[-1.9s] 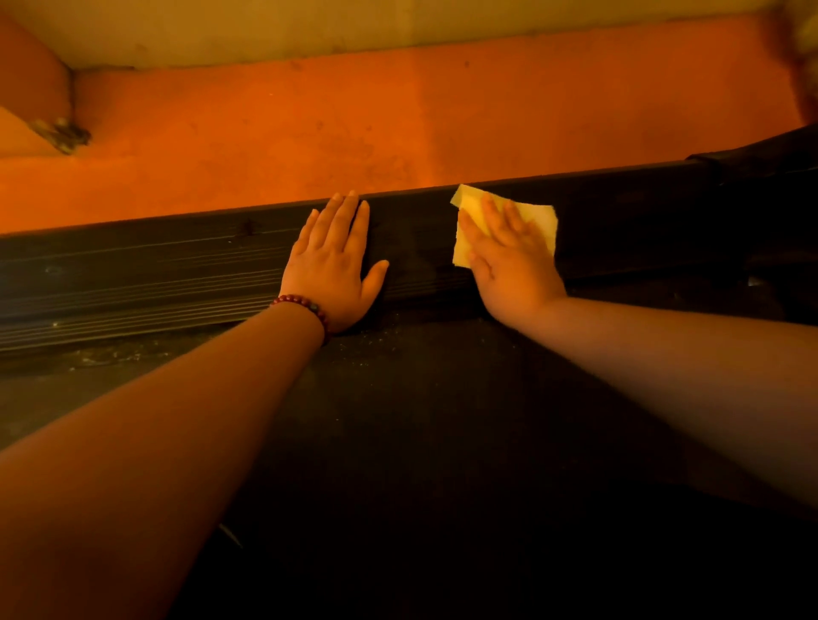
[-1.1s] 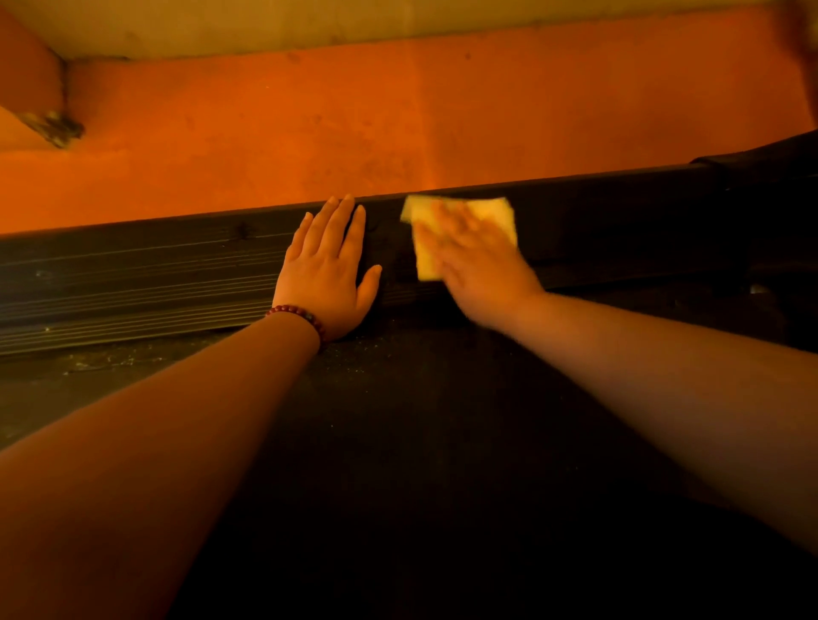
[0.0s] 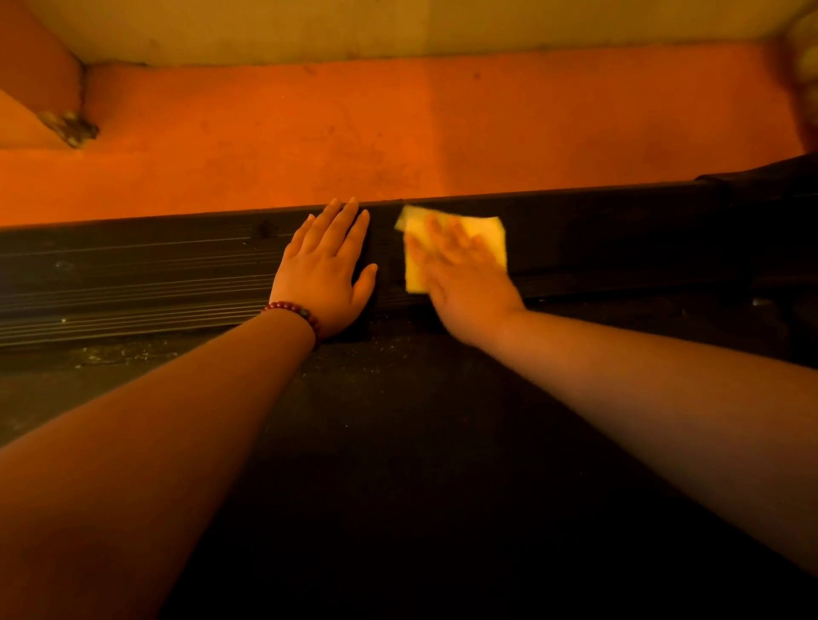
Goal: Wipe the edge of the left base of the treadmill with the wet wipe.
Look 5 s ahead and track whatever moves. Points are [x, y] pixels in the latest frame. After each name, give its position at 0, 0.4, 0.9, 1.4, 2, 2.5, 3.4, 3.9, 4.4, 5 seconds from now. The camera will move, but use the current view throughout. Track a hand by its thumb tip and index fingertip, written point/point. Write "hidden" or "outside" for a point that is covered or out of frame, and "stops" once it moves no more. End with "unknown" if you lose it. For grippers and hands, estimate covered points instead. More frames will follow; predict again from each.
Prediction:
pale yellow wet wipe: [454, 251] [485, 220] [472, 232] [453, 236] [421, 253] [423, 266] [433, 275] [435, 251] [391, 254] [388, 256]
left hand: [372, 261]/[360, 207] [372, 260]/[360, 207] [370, 261]/[359, 212] [368, 260]/[358, 211] [346, 266]/[331, 208] [345, 266]/[330, 209] [312, 273]/[297, 217] [330, 266]/[313, 211] stops
right hand: [430, 270]/[410, 221] [456, 229]/[448, 183] [443, 248]/[428, 205] [428, 255]/[409, 210] [400, 272]/[377, 228] [400, 288]/[376, 243] [403, 295]/[389, 247] [401, 268]/[401, 215] [363, 272]/[354, 223] [360, 274]/[347, 226]

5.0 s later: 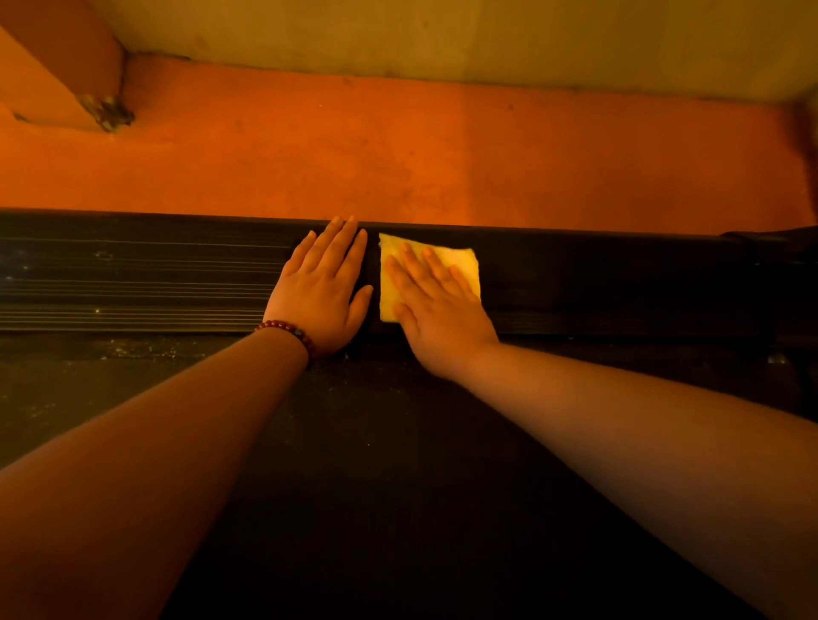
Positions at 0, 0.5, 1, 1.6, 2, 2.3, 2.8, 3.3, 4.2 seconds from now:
pale yellow wet wipe: [429, 281] [430, 303] [424, 293] [459, 290] [448, 286] [394, 282] [435, 257] [447, 257] [416, 279]
left hand: [372, 283]/[358, 232] [361, 283]/[357, 226] [355, 285]/[351, 230] [333, 278]/[332, 226] [326, 278]/[323, 226] [326, 278]/[323, 226] [326, 279]/[324, 227] [327, 278]/[324, 225] [295, 293]/[290, 232]
right hand: [400, 296]/[392, 247] [398, 316]/[401, 265] [398, 300]/[409, 253] [428, 287]/[459, 246] [416, 284]/[445, 243] [365, 291]/[374, 241] [402, 262]/[412, 216] [415, 256]/[434, 214] [384, 290]/[391, 242]

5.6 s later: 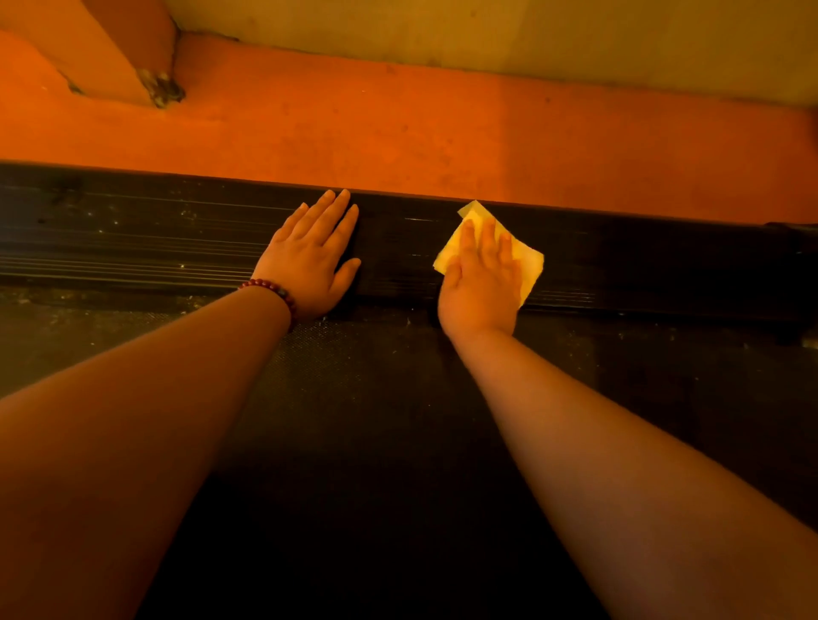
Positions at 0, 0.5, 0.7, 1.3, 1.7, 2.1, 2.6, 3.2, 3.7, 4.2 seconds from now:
pale yellow wet wipe: [488, 258] [447, 232] [444, 220] [464, 237] [415, 253] [475, 256] [463, 264] [435, 253] [427, 233] [369, 215]
left hand: [357, 256]/[351, 200] [357, 256]/[351, 199] [356, 256]/[350, 199] [351, 252]/[347, 198] [350, 250]/[349, 197] [334, 251]/[331, 203] [328, 248]/[332, 201] [328, 246]/[334, 192] [324, 244]/[324, 190] [325, 243]/[319, 197]
right hand: [459, 257]/[475, 214] [417, 236]/[420, 190] [417, 227]/[414, 185] [434, 245]/[440, 201] [385, 269]/[383, 224] [441, 260]/[460, 218] [430, 268]/[454, 229] [399, 257]/[420, 215] [390, 236]/[413, 194] [333, 232]/[334, 183]

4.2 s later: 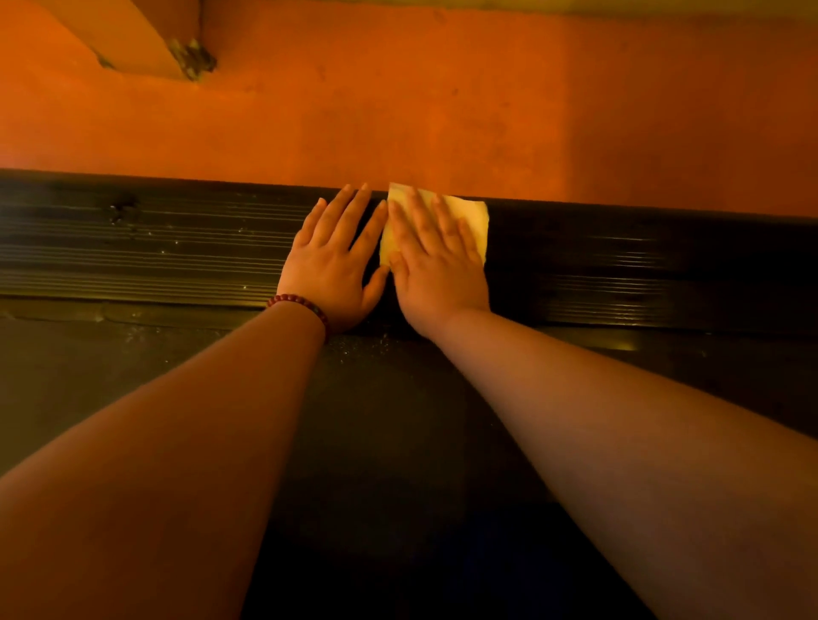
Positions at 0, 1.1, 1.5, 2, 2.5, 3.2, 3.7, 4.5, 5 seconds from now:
pale yellow wet wipe: [435, 230] [473, 241] [452, 274] [423, 289] [434, 280] [450, 280] [413, 286] [437, 253] [396, 236]
left hand: [388, 262]/[378, 207] [383, 263]/[376, 199] [371, 270]/[367, 204] [363, 268]/[363, 205] [361, 266]/[364, 205] [360, 268]/[365, 207] [325, 274]/[324, 211] stops
right hand: [395, 251]/[396, 194] [435, 247]/[447, 197] [415, 280]/[425, 228] [385, 299]/[385, 247] [401, 291]/[401, 239] [410, 281]/[422, 234] [372, 287]/[380, 241] [401, 252]/[413, 204] [366, 239]/[366, 190]

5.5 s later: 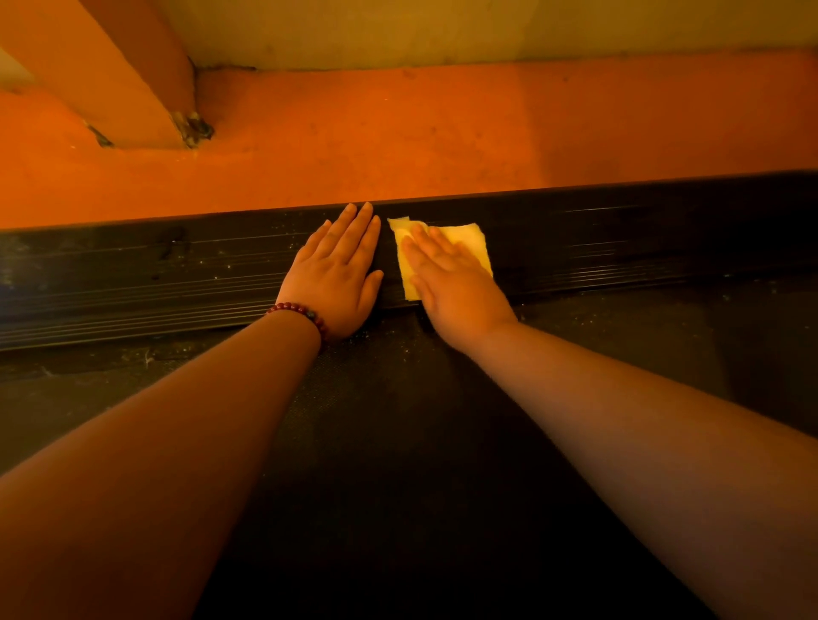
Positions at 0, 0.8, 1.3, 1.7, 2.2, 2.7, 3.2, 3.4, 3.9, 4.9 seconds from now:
pale yellow wet wipe: [442, 258] [451, 269] [418, 266] [401, 273] [410, 259] [399, 240] [401, 220] [402, 218] [413, 219] [404, 282]
left hand: [381, 266]/[373, 209] [356, 272]/[346, 214] [347, 277]/[336, 218] [343, 274]/[336, 218] [344, 274]/[336, 217] [338, 265]/[323, 208] stops
right hand: [417, 270]/[407, 224] [420, 278]/[421, 229] [383, 280]/[377, 232] [369, 291]/[356, 245] [379, 278]/[367, 230] [365, 258]/[355, 212] [362, 233]/[360, 186] [368, 232]/[359, 188] [373, 233]/[369, 187] [369, 300]/[359, 250]

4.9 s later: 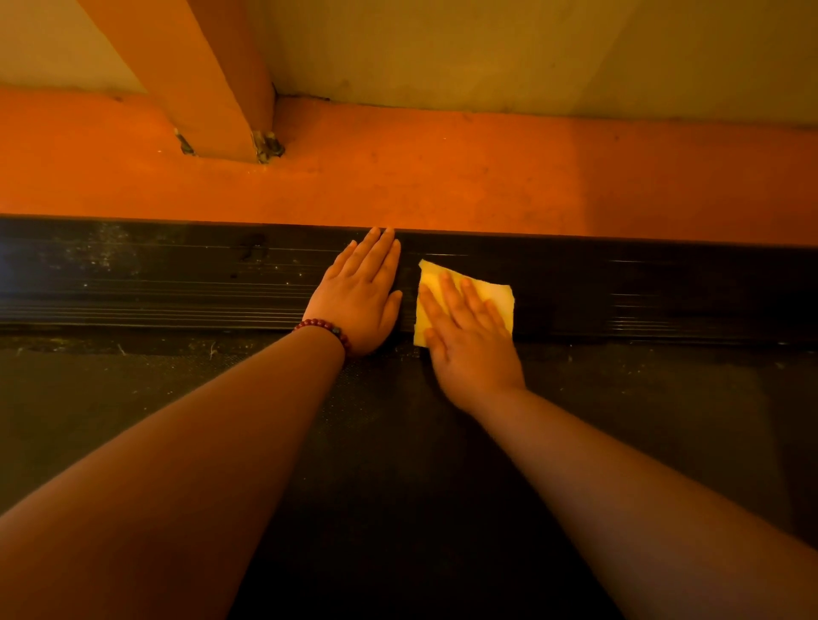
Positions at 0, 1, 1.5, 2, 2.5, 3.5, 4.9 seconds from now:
pale yellow wet wipe: [464, 309] [494, 301] [456, 286] [439, 268] [483, 257] [498, 303] [488, 279]
left hand: [401, 284]/[394, 232] [393, 284]/[382, 232] [392, 283]/[383, 232] [394, 282]/[382, 234] [391, 283]/[382, 231] [368, 286]/[364, 234] [357, 283]/[355, 230]
right hand: [428, 322]/[424, 274] [453, 295]/[468, 254] [418, 295]/[416, 247] [400, 275]/[393, 232] [445, 261]/[447, 218] [459, 297]/[473, 254] [448, 274]/[463, 233]

